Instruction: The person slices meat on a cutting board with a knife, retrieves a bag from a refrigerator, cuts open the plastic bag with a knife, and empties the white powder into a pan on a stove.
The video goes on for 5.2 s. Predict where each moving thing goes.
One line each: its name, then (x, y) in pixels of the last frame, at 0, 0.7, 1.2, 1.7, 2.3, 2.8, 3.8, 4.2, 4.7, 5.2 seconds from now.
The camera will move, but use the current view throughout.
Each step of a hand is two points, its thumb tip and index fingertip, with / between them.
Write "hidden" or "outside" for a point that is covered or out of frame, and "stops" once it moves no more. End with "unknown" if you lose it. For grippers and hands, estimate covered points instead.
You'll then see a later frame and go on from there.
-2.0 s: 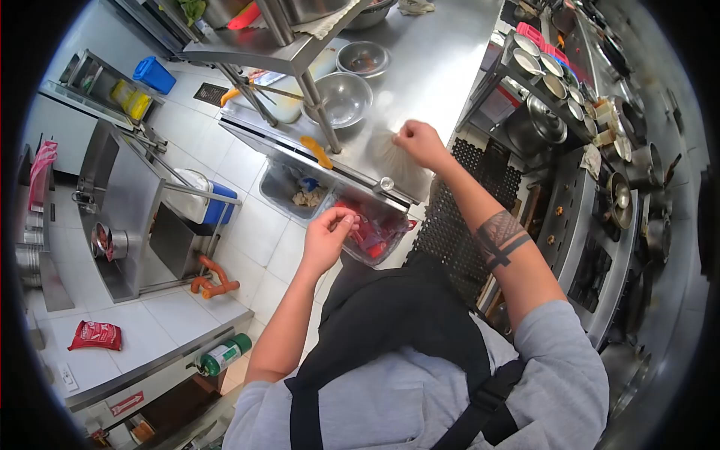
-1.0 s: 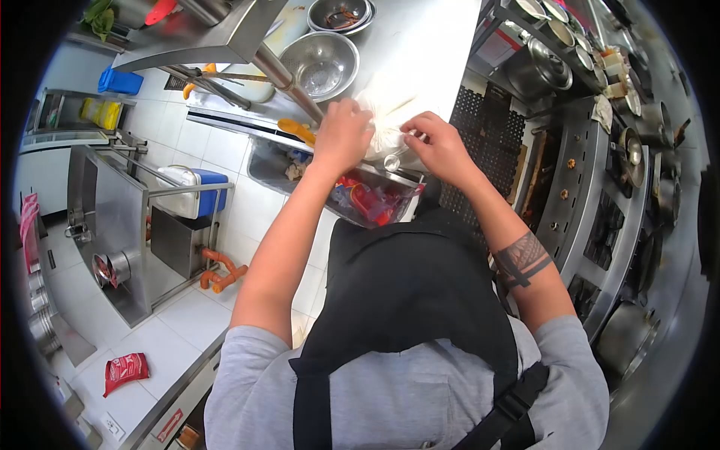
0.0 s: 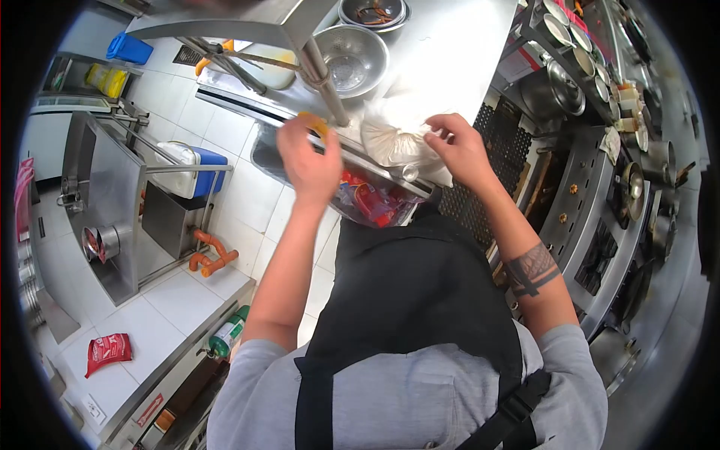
plastic bag of white powder: (399, 135) (386, 158) (421, 142) (429, 138) (424, 136) stops
smaller yellow-handled knife: (318, 127) (414, 219) (465, 206) (465, 211) (453, 213) (462, 190) (459, 183) (459, 181) (452, 181) (449, 179)
left hand: (331, 130)/(314, 118) (405, 336)/(426, 335) (392, 142)/(397, 131) (401, 130)/(400, 122) (405, 134)/(403, 137) (388, 139)/(389, 128) (389, 134)/(389, 127) (391, 127)/(389, 120) (393, 123)/(393, 119) (394, 117)/(395, 115)
right hand: (426, 139)/(428, 126) (416, 249)/(395, 244) (479, 233)/(469, 219) (491, 225)/(472, 226) (475, 227)/(461, 222) (476, 224)/(475, 201) (477, 216)/(474, 195) (470, 214)/(470, 191) (462, 214)/(464, 191) (460, 212)/(463, 191)

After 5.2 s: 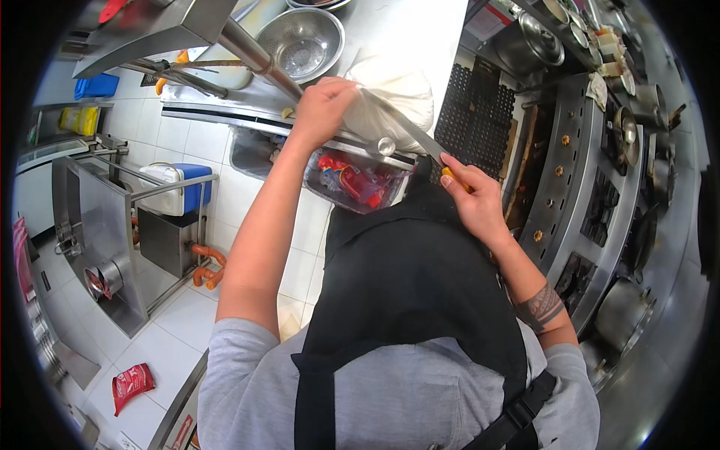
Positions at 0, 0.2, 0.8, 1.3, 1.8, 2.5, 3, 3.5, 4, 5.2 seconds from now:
smaller yellow-handled knife: (430, 146) (426, 149) (439, 139) (432, 135) (426, 132) (421, 136) (424, 145) (441, 141) stops
left hand: (355, 91)/(358, 89) (353, 91)/(358, 88) (353, 93)/(354, 90) (349, 82)/(357, 76) (349, 78)/(352, 78) (348, 78)/(352, 75) (353, 81)/(355, 80) (356, 100)/(351, 84) (353, 101)/(353, 98) (365, 83)/(365, 85)
right hand: (446, 180)/(446, 156) (440, 181)/(439, 160) (452, 171)/(448, 148) (441, 167)/(439, 146) (438, 167)/(435, 145) (436, 168)/(434, 148) (440, 169)/(432, 153) (454, 178)/(457, 148) (450, 172)/(449, 147) (445, 169)/(446, 145)

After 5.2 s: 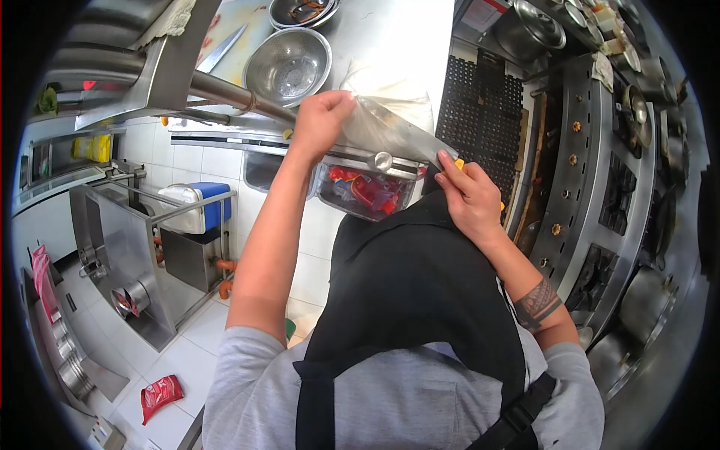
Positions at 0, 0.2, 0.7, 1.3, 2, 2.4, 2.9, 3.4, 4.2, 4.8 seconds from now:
plastic bag of white powder: (389, 112) (386, 111) (386, 112) (387, 110) (390, 115) (389, 116) (386, 115) (390, 115) (362, 128) (354, 130)
smaller yellow-handled knife: (431, 148) (428, 143) (420, 140) (417, 137) (439, 136) (442, 137) (431, 129) (419, 135) (357, 170) (294, 144)
left hand: (353, 100)/(355, 101) (353, 96)/(356, 97) (352, 90)/(358, 89) (354, 84)/(363, 84) (350, 93)/(350, 87) (354, 92)/(357, 92) (345, 83)/(355, 81) (353, 85)/(358, 82) (307, 206)/(301, 192) (289, 264)/(285, 255)
right hand: (442, 178)/(440, 155) (437, 175)/(437, 151) (431, 172)/(433, 149) (428, 170)/(427, 148) (450, 166)/(444, 142) (451, 165)/(445, 142) (439, 159)/(437, 137) (433, 164)/(431, 143) (385, 186)/(395, 181) (320, 107)/(342, 93)

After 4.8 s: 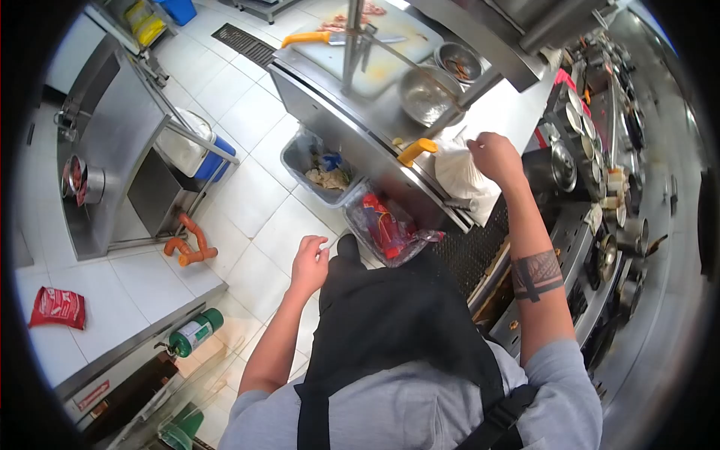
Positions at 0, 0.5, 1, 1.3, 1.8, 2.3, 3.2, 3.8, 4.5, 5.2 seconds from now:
plastic bag of white powder: (464, 174) (478, 172) (473, 170) (466, 170) (480, 178) (480, 178) (480, 178) (473, 164) (485, 185) (481, 181)
large yellow-handled chef's knife: (341, 38) (341, 38) (341, 38) (341, 38) (342, 32) (299, 40) (537, 235) (521, 190) (517, 174) (505, 176)
left hand: (327, 251)/(326, 241) (339, 253)/(338, 245) (384, 263)/(382, 253) (362, 259)/(360, 249) (300, 50)/(303, 33) (264, 72)/(261, 70) (492, 189)/(498, 188) (512, 153)/(500, 148) (519, 152)/(509, 145) (505, 144)/(493, 140)
right hand: (466, 145)/(478, 147) (495, 154)/(500, 147) (501, 176)/(502, 176) (495, 168)/(497, 157) (495, 229)/(499, 220) (405, 234)/(409, 224) (526, 249)/(520, 246) (521, 194)/(511, 199) (511, 178)/(498, 183) (499, 180)/(488, 186)

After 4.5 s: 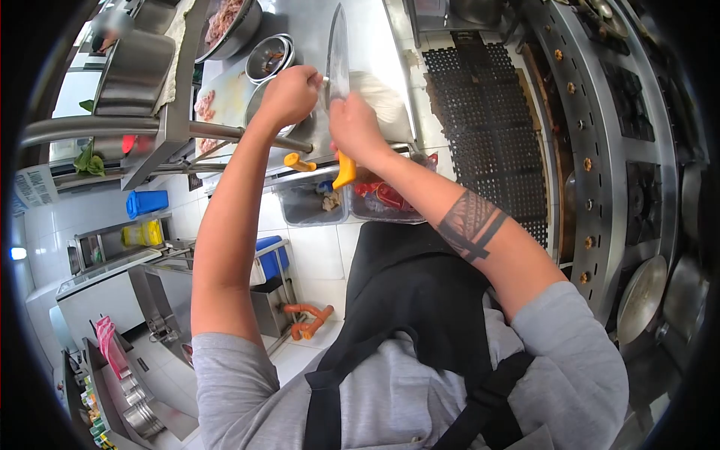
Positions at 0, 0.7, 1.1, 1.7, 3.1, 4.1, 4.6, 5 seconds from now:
plastic bag of white powder: (374, 107) (370, 107) (357, 108) (361, 107) (354, 109) (358, 114) stops
large yellow-handled chef's knife: (340, 92) (332, 109) (422, 153) hidden (318, 162) stops
left hand: (317, 78)/(311, 83) (305, 89)/(304, 95) (300, 89)/(296, 92) (299, 92)/(300, 93) (308, 94)/(304, 96) (317, 121)/(306, 133) stops
right hand: (333, 105)/(337, 120) (326, 123)/(332, 135) (457, 182)/(467, 177) (343, 178)/(349, 175) (362, 96)/(357, 96) (374, 116)/(374, 115) (381, 118)/(365, 103) (383, 114)/(364, 95)

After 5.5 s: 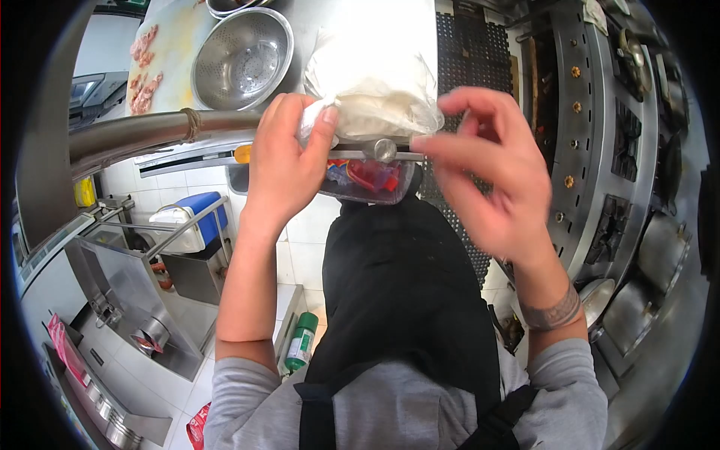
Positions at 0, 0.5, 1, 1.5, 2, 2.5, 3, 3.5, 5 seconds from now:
plastic bag of white powder: (371, 90) (376, 101) (377, 101) (380, 93) (375, 98) (571, 195) (550, 391) (566, 384) (585, 325)
left hand: (332, 113)/(314, 113) (332, 114)/(316, 109) (330, 115)/(315, 108) (320, 120)/(321, 80) (314, 77)/(330, 64) (511, 138)/(556, 122) (585, 427)/(589, 425) (592, 394)/(591, 393) (596, 322)/(585, 320)
right hand: (452, 168)/(423, 144) (415, 413)/(395, 431) (439, 410)/(414, 431) (421, 143)/(436, 86) (434, 103)/(422, 91) (605, 188)/(607, 173) (554, 375)/(563, 330) (556, 382)/(566, 358) (584, 332)/(583, 323)

